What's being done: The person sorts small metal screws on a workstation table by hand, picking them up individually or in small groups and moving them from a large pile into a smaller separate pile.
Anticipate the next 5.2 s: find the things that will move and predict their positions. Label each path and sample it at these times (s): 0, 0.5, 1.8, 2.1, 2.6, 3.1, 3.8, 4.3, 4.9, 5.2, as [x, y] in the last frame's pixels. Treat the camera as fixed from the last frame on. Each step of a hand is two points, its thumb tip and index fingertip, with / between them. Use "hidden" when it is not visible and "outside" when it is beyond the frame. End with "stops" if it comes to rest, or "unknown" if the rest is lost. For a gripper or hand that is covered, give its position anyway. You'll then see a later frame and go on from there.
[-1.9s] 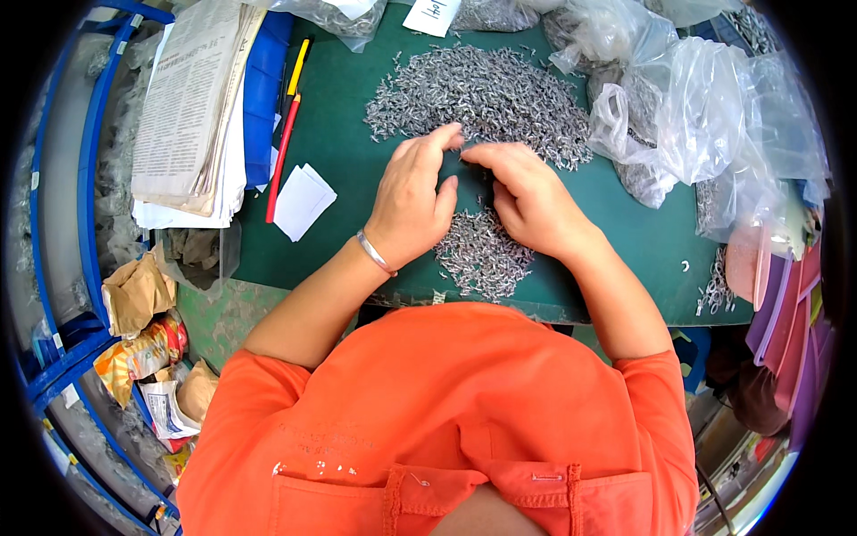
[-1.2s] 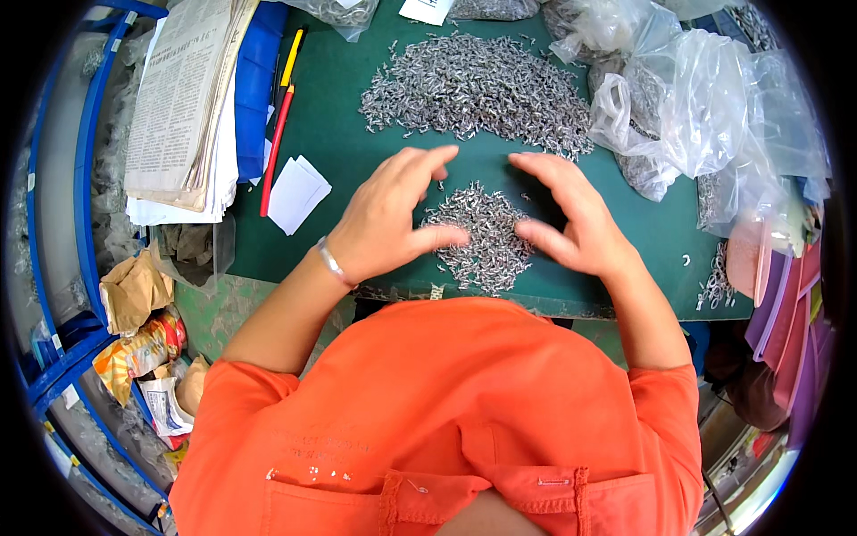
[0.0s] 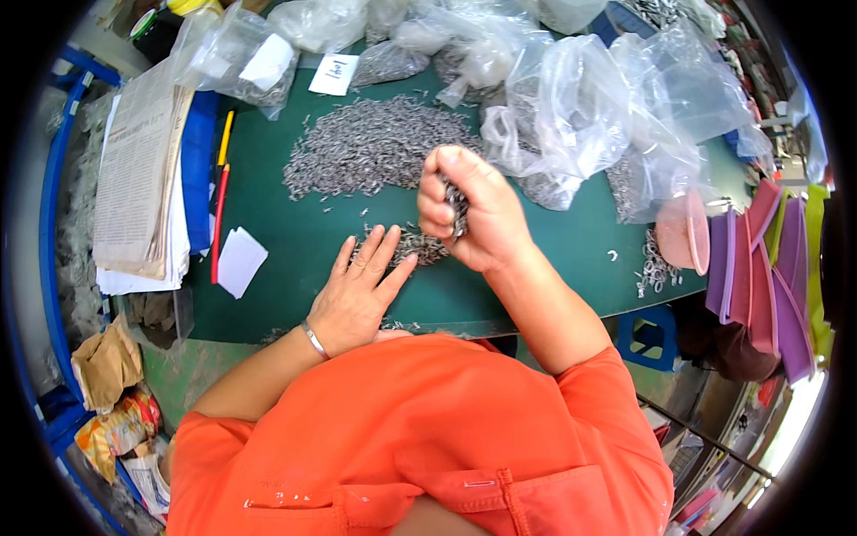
handful of small metal screws: [418, 247] [418, 247] [381, 241] [568, 163] hidden hidden hidden hidden hidden hidden
left hand: [410, 332]/[411, 253] [411, 238]/[391, 190] [356, 238]/[351, 232] [356, 244]/[353, 238] [350, 245]/[345, 226] [371, 256]/[373, 232] [371, 257]/[373, 234] [368, 257]/[372, 234] [384, 260]/[388, 245] [390, 260]/[393, 224]
right hand: [452, 147]/[436, 161] [558, 78]/[563, 83] [384, 235]/[402, 231] [579, 89]/[568, 116] [576, 56]/[569, 66] [519, 165]/[519, 156] [521, 186]/[519, 173] [473, 236]/[455, 203] [486, 246]/[471, 234] [455, 247]/[432, 226]

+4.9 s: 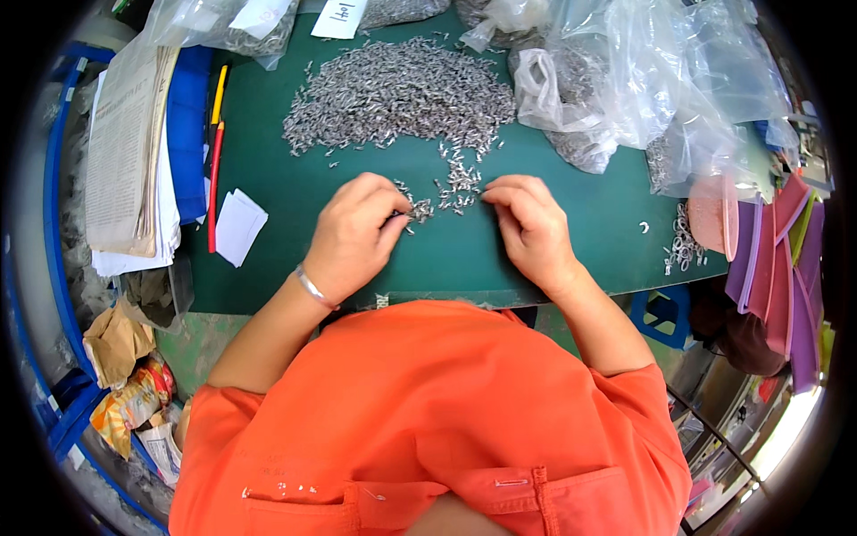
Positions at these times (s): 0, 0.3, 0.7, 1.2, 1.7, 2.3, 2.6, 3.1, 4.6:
left hand: [397, 219]/[402, 203] [404, 220]/[407, 180] [417, 236]/[420, 222] [394, 249]/[402, 214] [392, 214]/[401, 188] [412, 210]/[421, 193] [431, 200]/[435, 187] [376, 184]/[387, 177] [374, 203]/[378, 194]
right hand: [510, 207]/[494, 192] [476, 206]/[451, 182] [437, 242]/[433, 218] [453, 257]/[446, 221] [446, 228]/[418, 207] [486, 184]/[465, 168] [460, 206]/[450, 193] [451, 197]/[424, 173] [444, 209]/[430, 192]

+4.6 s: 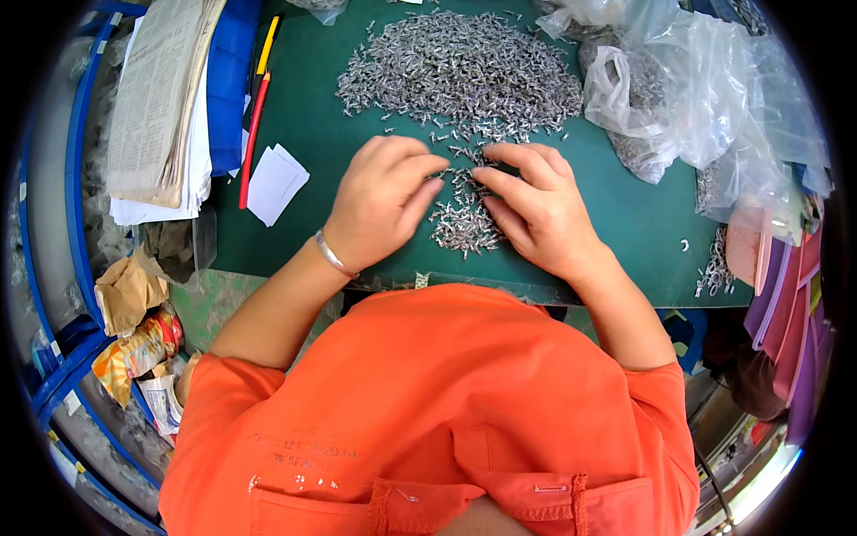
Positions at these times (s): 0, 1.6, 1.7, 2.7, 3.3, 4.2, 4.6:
left hand: [426, 177]/[433, 168] [432, 185]/[462, 170] [428, 184]/[459, 169] [417, 141]/[431, 90] [456, 174]/[472, 148] [421, 137]/[441, 88] [421, 150]/[448, 100]
right hand: [498, 193]/[488, 174] [519, 190]/[491, 171] [523, 189]/[495, 170] [552, 154]/[529, 123] [504, 185]/[491, 162] [536, 158]/[506, 133] [535, 164]/[507, 137]

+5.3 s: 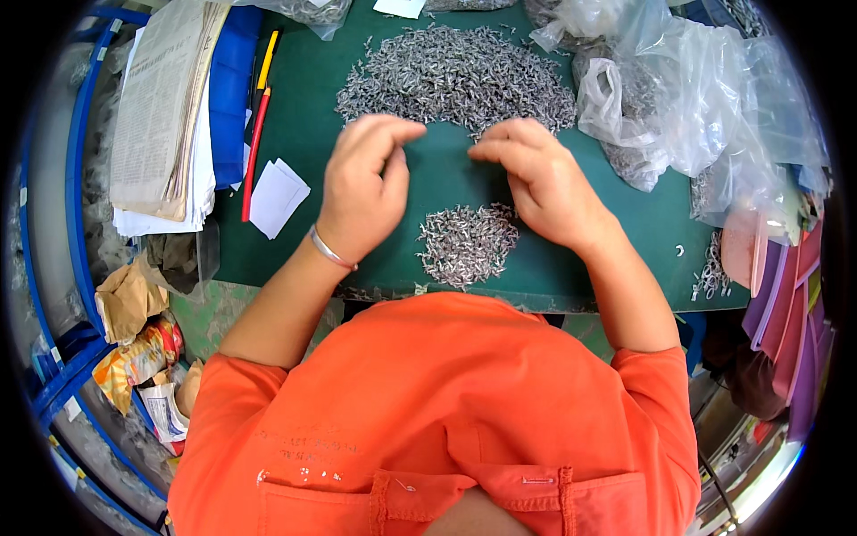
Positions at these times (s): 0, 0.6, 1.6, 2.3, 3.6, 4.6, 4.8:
left hand: [394, 151]/[416, 133] [342, 137]/[355, 100] [430, 221]/[433, 174] [423, 183]/[441, 143] [443, 197]/[482, 143] [410, 155]/[430, 110] [400, 151]/[415, 102]
right hand: [511, 173]/[479, 152] [524, 193]/[488, 168] [551, 215]/[538, 192] [514, 175]/[484, 150] [509, 194]/[479, 173] [524, 181]/[486, 163] [552, 169]/[522, 141]

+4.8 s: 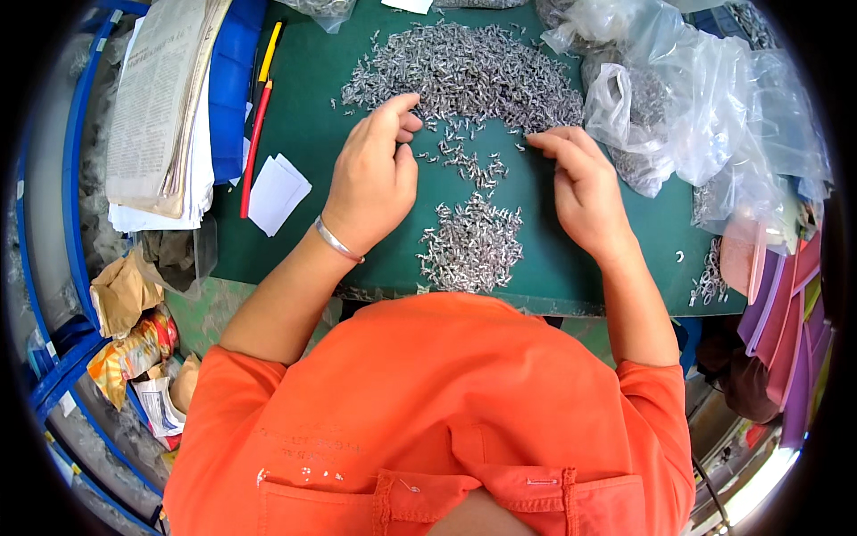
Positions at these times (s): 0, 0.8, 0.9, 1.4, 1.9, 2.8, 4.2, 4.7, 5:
left hand: [405, 149]/[422, 99] [436, 160]/[459, 112] [428, 154]/[448, 106] [427, 165]/[462, 128] [425, 191]/[456, 185] [420, 158]/[435, 116] [421, 164]/[436, 109] [450, 190]/[474, 147] [417, 149]/[441, 101]
right hand: [557, 172]/[528, 143] [492, 166]/[464, 144] [505, 167]/[475, 140] [524, 170]/[498, 130] [517, 212]/[488, 198] [535, 172]/[511, 145] [512, 170]/[493, 149] [499, 179]/[481, 160] [506, 164]/[476, 138]

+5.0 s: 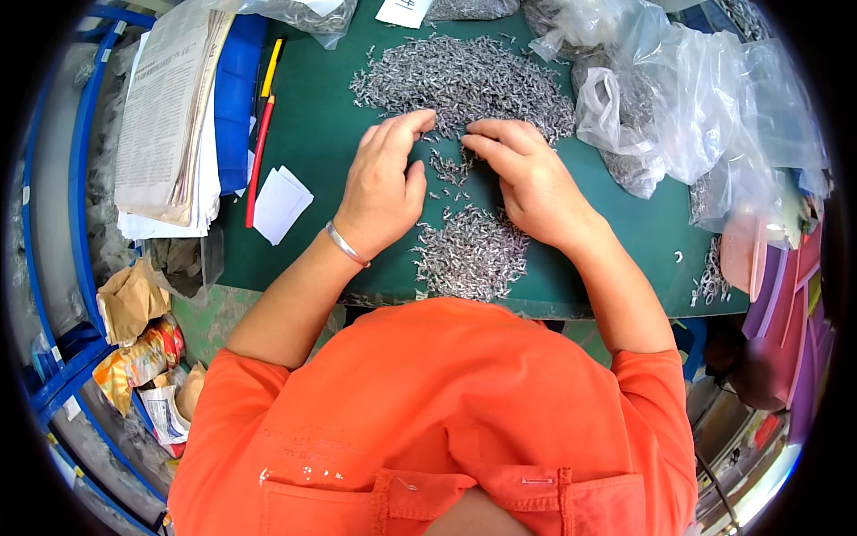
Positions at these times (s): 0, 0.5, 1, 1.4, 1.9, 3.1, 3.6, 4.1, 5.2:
handful of small metal screws: [471, 253] [471, 253] [471, 253] [471, 253] [471, 253] [460, 187] [524, 181] [635, 154] hidden
left hand: [415, 160]/[436, 112] [435, 189]/[471, 151] [427, 193]/[467, 158] [410, 158]/[438, 115] [392, 160]/[416, 128] [449, 180]/[456, 143] [425, 191]/[437, 164] [485, 305]/[511, 289] [454, 205]/[449, 171]
right hand: [501, 172]/[471, 147] [508, 208]/[479, 189] [509, 215]/[477, 198] [484, 181]/[453, 156] [508, 181]/[479, 159] [463, 191]/[454, 146] [519, 125]/[503, 124] [635, 83]/[602, 76] [486, 254]/[485, 160]

